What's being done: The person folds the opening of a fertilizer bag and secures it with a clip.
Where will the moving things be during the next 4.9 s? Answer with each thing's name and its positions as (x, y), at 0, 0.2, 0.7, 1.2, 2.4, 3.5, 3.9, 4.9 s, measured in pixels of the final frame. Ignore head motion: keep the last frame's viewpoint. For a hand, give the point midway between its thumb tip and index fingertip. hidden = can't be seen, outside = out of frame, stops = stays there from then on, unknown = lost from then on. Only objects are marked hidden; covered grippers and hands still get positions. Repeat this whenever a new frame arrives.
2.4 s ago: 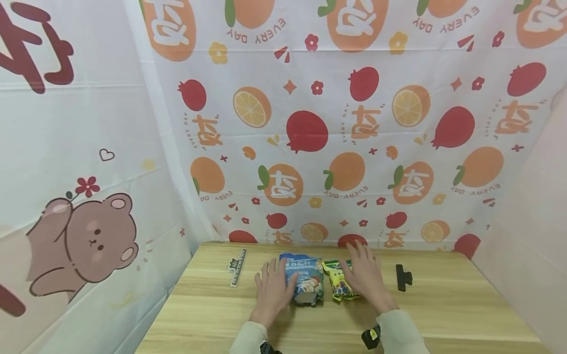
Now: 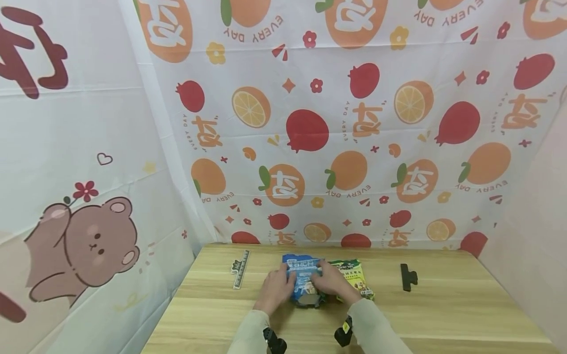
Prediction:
blue fertilizer bag: (304, 280) (304, 280) (304, 280) (303, 279) (301, 275) (298, 269) (297, 267) (295, 264)
left hand: (277, 271) (277, 270) (278, 270) (278, 269) (276, 265) (273, 262) (274, 261) (269, 258)
right hand: (299, 271) (298, 270) (299, 270) (299, 268) (299, 259) (297, 256) stops

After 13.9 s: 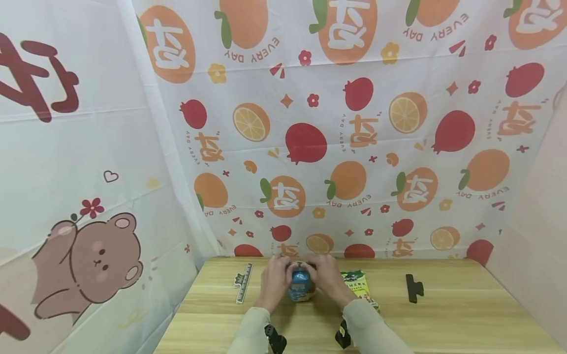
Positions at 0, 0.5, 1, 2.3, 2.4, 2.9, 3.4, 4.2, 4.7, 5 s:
left hand: (280, 268) (279, 269) (276, 268) (270, 268) (270, 269) (269, 268) (269, 268) (263, 267) stops
right hand: (286, 267) (287, 267) (290, 265) (293, 264) (293, 265) (293, 264) (295, 263) (300, 263) (299, 265) (301, 269)

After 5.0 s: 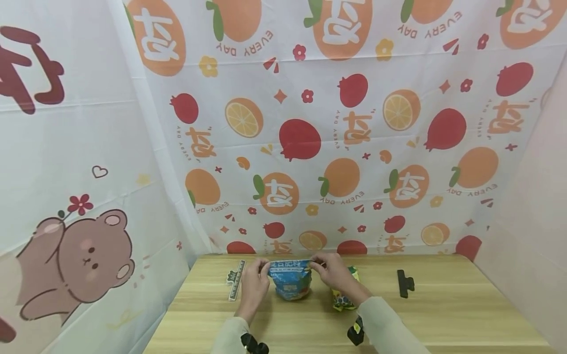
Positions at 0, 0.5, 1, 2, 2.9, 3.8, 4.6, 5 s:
left hand: (254, 265) (256, 265) (265, 261) (293, 260) (293, 261) (291, 260) (284, 265) (282, 265)

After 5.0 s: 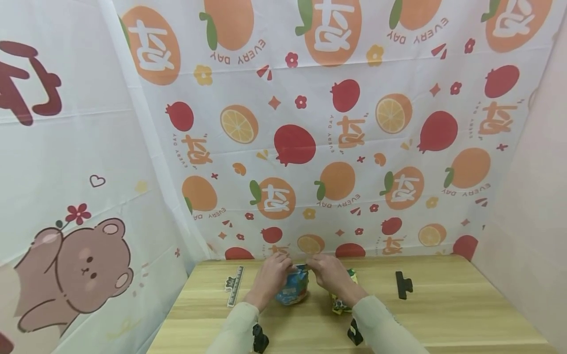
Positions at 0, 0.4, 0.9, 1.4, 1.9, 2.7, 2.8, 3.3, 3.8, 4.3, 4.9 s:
left hand: (280, 269) (272, 270) (266, 271) (259, 273) (254, 276) (252, 279) (252, 279) (251, 281) (246, 283) (241, 286) (218, 279)

